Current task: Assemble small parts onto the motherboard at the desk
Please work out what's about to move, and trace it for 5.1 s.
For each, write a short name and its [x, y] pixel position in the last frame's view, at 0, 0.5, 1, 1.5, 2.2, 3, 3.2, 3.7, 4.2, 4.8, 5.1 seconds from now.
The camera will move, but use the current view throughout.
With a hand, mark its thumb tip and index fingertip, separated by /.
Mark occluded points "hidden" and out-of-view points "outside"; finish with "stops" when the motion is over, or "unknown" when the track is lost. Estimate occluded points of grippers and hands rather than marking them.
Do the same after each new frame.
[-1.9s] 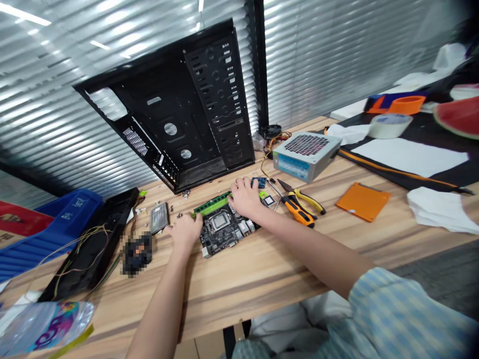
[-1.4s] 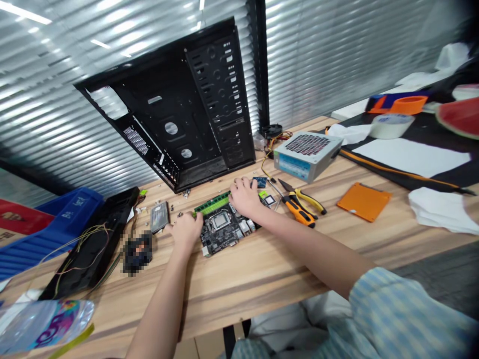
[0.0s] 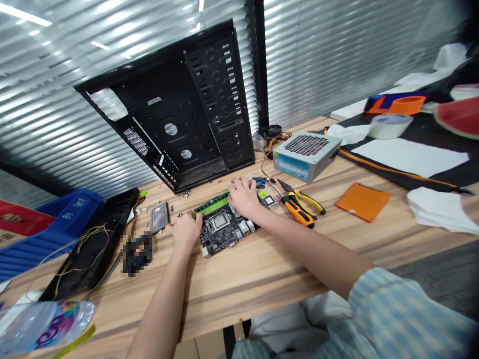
right hand: [232, 194]/[231, 190] [230, 196]/[234, 189] [231, 196]/[233, 189] [231, 196]/[233, 189] [230, 197]/[236, 190] [230, 197]/[236, 189] [231, 197]/[234, 188] [247, 188]/[238, 186] [252, 192]/[234, 188] [248, 187]/[234, 189] [248, 188]/[234, 188]

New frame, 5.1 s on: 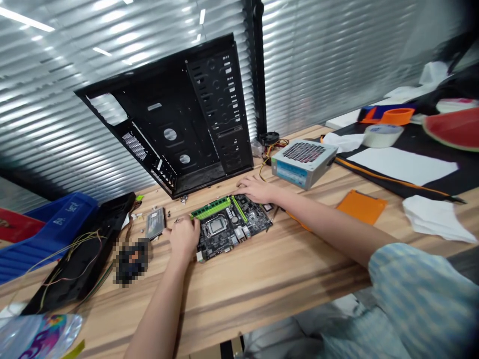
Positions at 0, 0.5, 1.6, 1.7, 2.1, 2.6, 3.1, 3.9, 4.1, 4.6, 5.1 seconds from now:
right hand: [247, 194]/[233, 194] [248, 193]/[232, 193] [248, 193]/[232, 193] [249, 193]/[232, 193] [248, 194]/[232, 194] [249, 194]/[234, 193] [251, 191]/[237, 189] [236, 207]/[231, 196] stops

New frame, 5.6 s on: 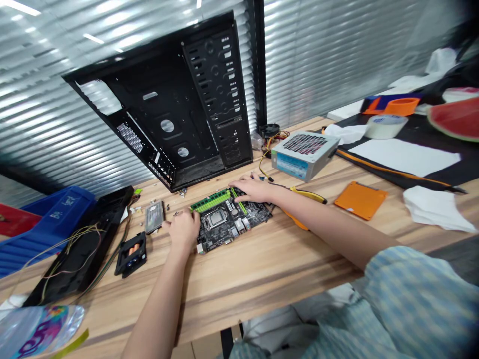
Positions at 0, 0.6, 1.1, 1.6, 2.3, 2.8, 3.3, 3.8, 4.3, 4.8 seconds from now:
right hand: [235, 201]/[229, 189] [235, 201]/[227, 188] [235, 201]/[227, 189] [235, 201]/[228, 189] [235, 201]/[228, 189] [235, 201]/[226, 189] [235, 201]/[226, 189] [242, 194]/[237, 190] [249, 206]/[251, 203] [250, 206]/[250, 202]

